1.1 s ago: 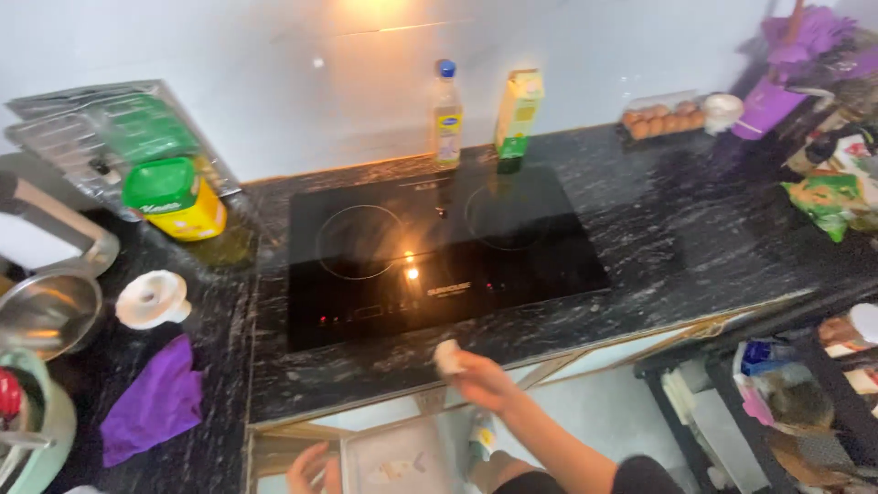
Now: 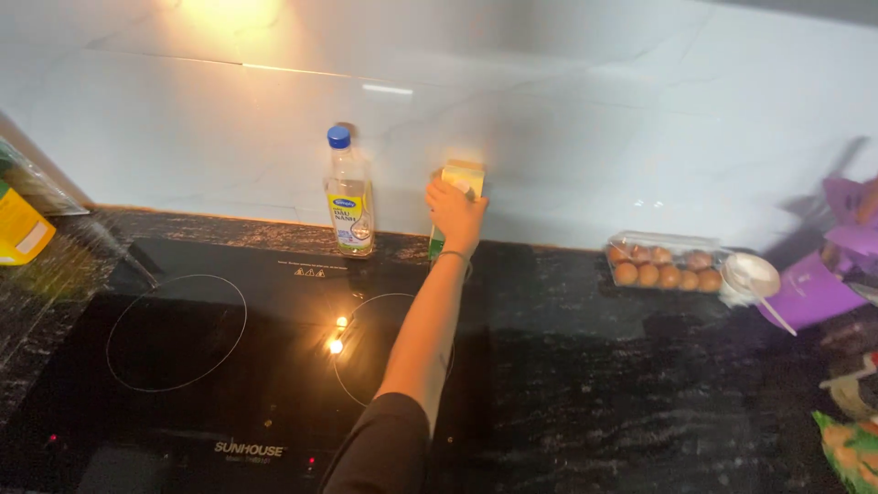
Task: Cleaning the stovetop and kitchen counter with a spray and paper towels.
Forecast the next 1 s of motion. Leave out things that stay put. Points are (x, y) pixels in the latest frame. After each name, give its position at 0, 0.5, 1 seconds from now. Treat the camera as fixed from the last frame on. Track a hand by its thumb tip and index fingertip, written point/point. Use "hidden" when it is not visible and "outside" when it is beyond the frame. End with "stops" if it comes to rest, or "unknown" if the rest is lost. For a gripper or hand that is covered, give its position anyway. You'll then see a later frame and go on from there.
yellow and green carton: (456, 213) (404, 225) (327, 240)
clear oil bottle with blue cap: (348, 200) (348, 200) (287, 263)
left hand: (490, 196)/(438, 173) (413, 169)/(384, 164) (302, 191)/(279, 175)

